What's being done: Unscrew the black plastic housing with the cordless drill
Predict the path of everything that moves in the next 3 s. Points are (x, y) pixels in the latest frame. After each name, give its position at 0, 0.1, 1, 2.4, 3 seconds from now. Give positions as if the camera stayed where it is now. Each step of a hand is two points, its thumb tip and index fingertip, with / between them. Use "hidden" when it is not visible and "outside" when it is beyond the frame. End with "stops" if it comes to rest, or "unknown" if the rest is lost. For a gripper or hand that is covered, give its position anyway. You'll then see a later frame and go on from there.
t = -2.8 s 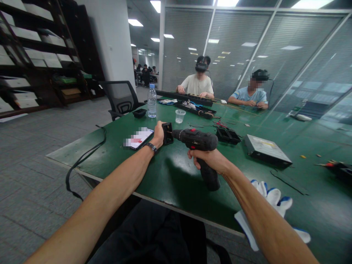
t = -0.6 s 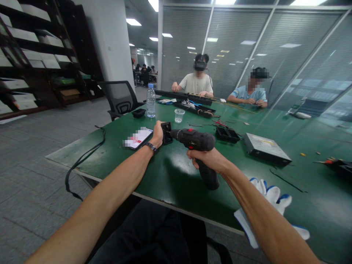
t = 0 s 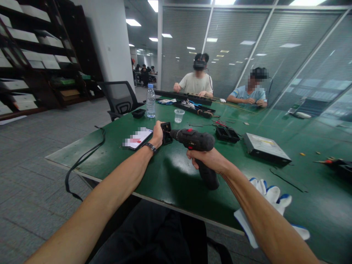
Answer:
right hand: (189, 157)/(191, 158) (189, 157)/(191, 158) (188, 155)/(188, 156) (187, 154)/(191, 150) (191, 153)/(191, 152)

